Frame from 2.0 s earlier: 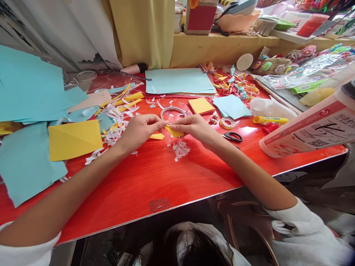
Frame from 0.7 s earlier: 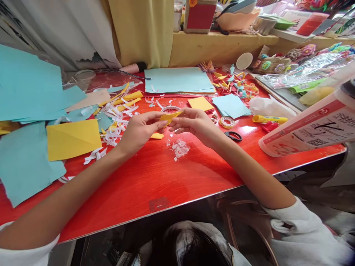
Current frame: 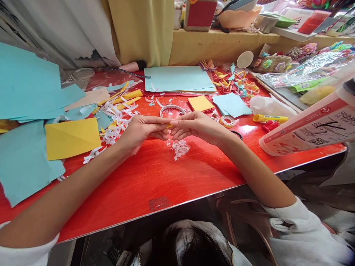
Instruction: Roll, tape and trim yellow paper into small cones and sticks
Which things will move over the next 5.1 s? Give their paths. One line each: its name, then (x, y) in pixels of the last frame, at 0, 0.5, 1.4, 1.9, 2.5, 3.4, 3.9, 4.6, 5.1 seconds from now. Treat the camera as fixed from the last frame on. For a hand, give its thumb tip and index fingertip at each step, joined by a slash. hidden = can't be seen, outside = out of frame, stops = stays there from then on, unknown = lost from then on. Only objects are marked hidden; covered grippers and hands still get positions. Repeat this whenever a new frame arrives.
folded yellow paper cone: (169, 127) (170, 128) (165, 132) (163, 131) (162, 130) (165, 133) (168, 130) (170, 127) (170, 125)
left hand: (168, 126)/(173, 121) (173, 124)/(174, 125) (168, 125)/(167, 131) (164, 123)/(163, 130) (164, 123)/(159, 126) (167, 127)/(158, 136) (166, 131)/(164, 136) (176, 131)/(168, 139) (177, 130)/(170, 137)
right hand: (173, 125)/(173, 131) (172, 125)/(171, 130) (165, 134)/(168, 141) (163, 137)/(170, 143) (163, 137)/(167, 144) (164, 137)/(171, 145) (174, 128)/(174, 135) (170, 119)/(176, 127) (174, 112)/(176, 121)

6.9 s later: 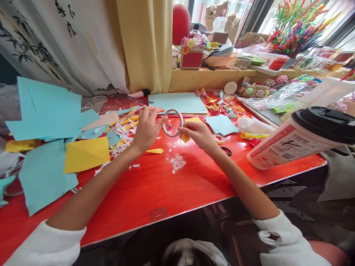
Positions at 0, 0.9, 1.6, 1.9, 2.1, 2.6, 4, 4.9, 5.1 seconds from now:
folded yellow paper cone: (185, 136) (179, 135) (182, 141) (180, 134) (181, 138) (182, 140) (184, 122) (177, 124) (176, 120)
white double-sided tape roll: (172, 123) (173, 124) (172, 123) (175, 123) (176, 127) (177, 126) (162, 133) (166, 137) (164, 137)
left hand: (168, 117)/(166, 110) (174, 125)/(172, 108) (171, 116)/(177, 123) (176, 126)/(180, 127) (179, 132)/(179, 136) (175, 127)/(178, 123) (167, 117)/(167, 105) (183, 129)/(181, 135) (180, 122)/(179, 132)
right hand: (179, 128)/(179, 134) (172, 142)/(171, 136) (175, 136)/(172, 137) (174, 137)/(170, 129) (177, 131)/(171, 129) (176, 131)/(173, 134) (183, 128)/(182, 115) (182, 125)/(178, 124) (181, 127)/(176, 123)

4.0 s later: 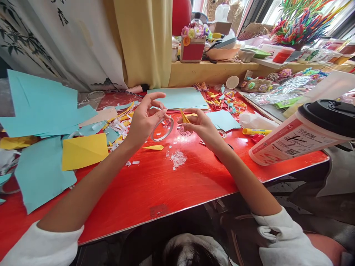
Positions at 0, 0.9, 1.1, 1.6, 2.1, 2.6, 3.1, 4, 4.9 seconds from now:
folded yellow paper cone: (185, 117) (177, 119) (176, 115) (176, 120) (182, 114) (180, 115) (178, 115) (185, 113) (182, 118)
white double-sided tape roll: (162, 129) (166, 133) (164, 133) (163, 135) (172, 137) (175, 138) (175, 152) (165, 155) (173, 157)
left hand: (167, 112)/(167, 99) (183, 125)/(182, 130) (180, 117)/(180, 127) (181, 119)/(175, 125) (177, 114)/(176, 113) (176, 116)/(173, 107) (178, 117)/(177, 111) (179, 116)/(181, 117) (180, 116)/(181, 114)
right hand: (183, 123)/(182, 110) (183, 120)/(179, 119) (182, 122)/(176, 118) (177, 129)/(175, 134) (181, 121)/(177, 124) (180, 123)/(174, 124) (179, 124)/(174, 126) (187, 115)/(182, 120) (182, 122)/(179, 128)

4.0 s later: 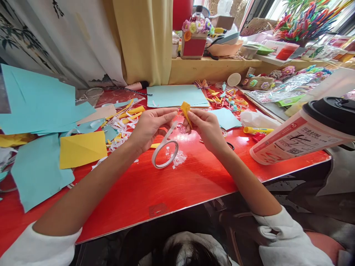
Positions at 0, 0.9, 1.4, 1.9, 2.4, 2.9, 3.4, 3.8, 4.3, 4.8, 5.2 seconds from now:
folded yellow paper cone: (186, 111) (183, 115) (180, 115) (180, 116) (179, 118) (178, 119) (177, 119) (177, 120) (176, 119) (177, 119) (179, 117)
white double-sided tape roll: (165, 154) (173, 156) (176, 152) (174, 152) (176, 155) (176, 155) (176, 155) (176, 155) (177, 155) stops
left hand: (179, 113)/(181, 114) (180, 114)/(181, 112) (179, 116)/(176, 116) (178, 116)/(177, 111) (179, 120)/(177, 115) (177, 119)/(175, 116) (177, 120)/(174, 117) (177, 120)/(173, 113) (178, 120)/(174, 113) (179, 118)/(178, 118) (175, 112)/(179, 121)
right hand: (187, 112)/(182, 118) (182, 119)/(179, 126) (180, 122)/(177, 131) (180, 122)/(177, 129) (178, 125)/(180, 135) (179, 125)/(184, 136) (178, 126)/(182, 136) (178, 127)/(184, 138) (179, 127)/(183, 137) (179, 126)/(182, 136) (180, 123)/(178, 132)

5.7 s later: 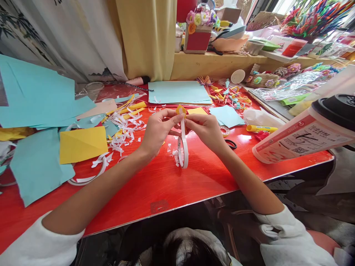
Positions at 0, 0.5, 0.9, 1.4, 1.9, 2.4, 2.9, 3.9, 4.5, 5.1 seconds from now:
folded yellow paper cone: (181, 112) (179, 113) (177, 115) (169, 107) (164, 107) (164, 106) (166, 106) (174, 101) (178, 136) (177, 137)
white double-sided tape roll: (183, 151) (183, 152) (183, 153) (181, 144) (182, 135) (184, 133) (185, 131) (198, 99) (203, 91) (190, 96)
left hand: (186, 112)/(185, 118) (187, 112)/(183, 117) (183, 112)/(176, 122) (174, 100)/(167, 111) (167, 99)/(164, 107) (166, 97)/(163, 105) (168, 95)/(165, 105) (162, 81)/(179, 104) (192, 129)/(188, 135) (190, 128)/(186, 133)
right hand: (182, 119)/(178, 127) (181, 121)/(180, 131) (179, 124)/(179, 133) (174, 125)/(175, 134) (177, 120)/(181, 127) (177, 122)/(182, 128) (179, 120)/(183, 127) (191, 114)/(190, 102) (192, 115)/(182, 112) (186, 119)/(175, 118)

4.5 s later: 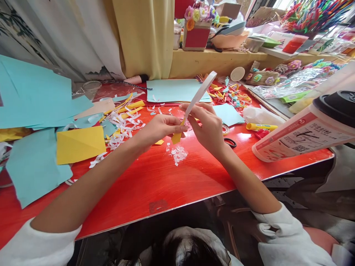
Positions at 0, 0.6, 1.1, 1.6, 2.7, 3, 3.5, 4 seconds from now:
folded yellow paper cone: (177, 135) (176, 136) (176, 137) (177, 140) (177, 136) (185, 143) (182, 141) (183, 146)
white double-sided tape roll: (201, 89) (189, 95) (188, 95) (188, 97) (192, 105) (210, 106) (202, 105) (210, 110)
black-handled scissors: (229, 143) (229, 143) (229, 143) (229, 143) (220, 145) (218, 144) (225, 163) (227, 156)
left hand: (191, 128)/(186, 134) (189, 127)/(184, 132) (188, 126)/(188, 128) (186, 130)/(187, 119) (185, 126)/(189, 112) (194, 132)/(200, 116) (191, 130)/(196, 112) (194, 135)/(202, 117)
right hand: (191, 114)/(180, 110) (185, 118)/(173, 117) (184, 120)/(174, 118) (184, 118)/(174, 117) (231, 151)/(225, 142) (219, 151)/(218, 143) (226, 177)/(211, 156) (235, 168)/(206, 158)

